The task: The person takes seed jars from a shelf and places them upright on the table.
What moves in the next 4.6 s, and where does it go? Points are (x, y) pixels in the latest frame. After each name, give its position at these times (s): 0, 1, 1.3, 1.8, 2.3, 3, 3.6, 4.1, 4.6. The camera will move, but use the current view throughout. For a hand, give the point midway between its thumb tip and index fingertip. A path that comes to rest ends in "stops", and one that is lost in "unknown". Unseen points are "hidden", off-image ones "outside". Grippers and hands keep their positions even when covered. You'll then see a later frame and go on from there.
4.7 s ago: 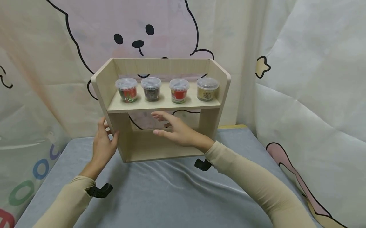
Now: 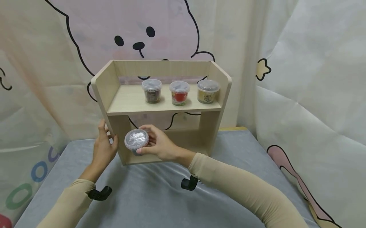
clear seed jar with red and green label: (137, 141) (138, 167) (137, 171) (135, 174) stops
right hand: (140, 140) (141, 166) (140, 171) (137, 174) (137, 176) (141, 167) (145, 155) (147, 140) (150, 128)

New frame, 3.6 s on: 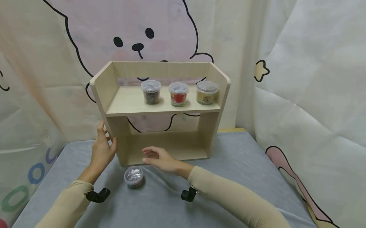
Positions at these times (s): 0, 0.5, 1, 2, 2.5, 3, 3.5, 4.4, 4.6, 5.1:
right hand: (144, 156) (146, 141) (149, 129) (156, 99) (155, 91) (155, 85) (155, 83) (153, 85) (153, 85) (149, 87)

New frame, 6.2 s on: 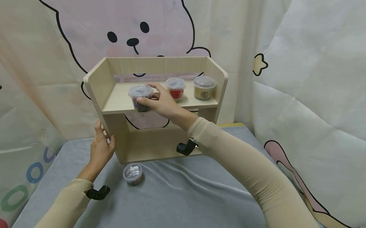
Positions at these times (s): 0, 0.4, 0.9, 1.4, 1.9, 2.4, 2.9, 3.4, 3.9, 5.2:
clear seed jar with dark seeds and purple label: (142, 99) (144, 104) (147, 113) (151, 121) (152, 131) (152, 138) (152, 147) (151, 153) (153, 159) (155, 169)
right hand: (143, 91) (146, 97) (151, 107) (155, 116) (155, 128) (156, 136) (155, 146) (154, 151) (156, 159) (158, 169)

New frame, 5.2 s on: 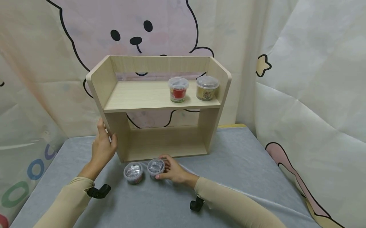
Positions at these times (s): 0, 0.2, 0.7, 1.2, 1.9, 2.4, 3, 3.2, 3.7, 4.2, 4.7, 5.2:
right hand: (159, 169) (159, 169) (159, 169) (163, 162) (168, 155) (172, 145) (181, 124) (185, 117) (196, 99) (193, 89) (188, 82) (182, 81)

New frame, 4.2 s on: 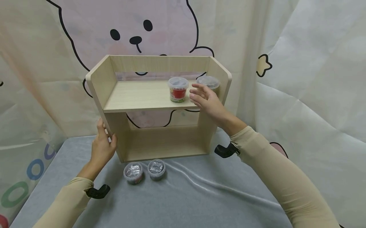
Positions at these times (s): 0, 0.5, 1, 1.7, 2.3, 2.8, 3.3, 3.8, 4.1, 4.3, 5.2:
clear seed jar with red and pale label: (178, 90) (178, 90) (178, 90) (177, 90) (181, 92) (183, 97) (186, 102) (191, 112) (192, 117) (190, 123) (187, 144)
right hand: (193, 89) (188, 82) (182, 81) (180, 82) (183, 83) (187, 89) (191, 94) (196, 107) (196, 113) (194, 119) (190, 143)

